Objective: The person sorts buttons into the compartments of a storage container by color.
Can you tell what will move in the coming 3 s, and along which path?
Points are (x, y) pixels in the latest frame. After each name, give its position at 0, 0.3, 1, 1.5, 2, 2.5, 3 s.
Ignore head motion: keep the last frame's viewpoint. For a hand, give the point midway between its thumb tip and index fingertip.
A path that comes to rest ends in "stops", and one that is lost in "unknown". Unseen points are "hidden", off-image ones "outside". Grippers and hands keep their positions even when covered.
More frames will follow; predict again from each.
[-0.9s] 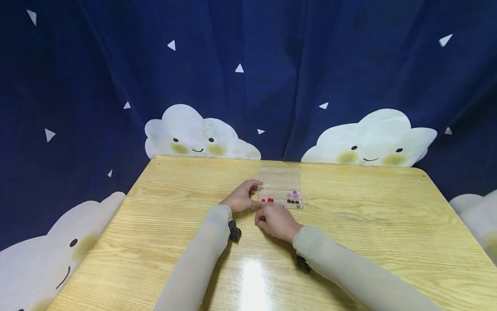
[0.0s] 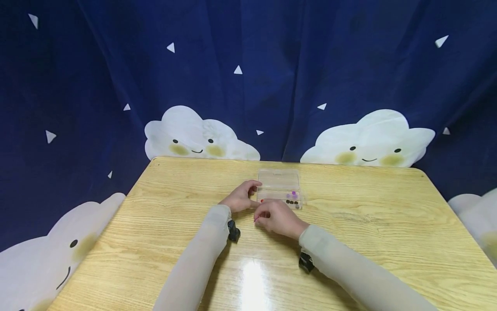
small purple button: (256, 222) (257, 218) (274, 201) (286, 193) (294, 191) stops
right hand: (257, 221) (259, 218) (276, 201) (288, 193) (296, 189) stops

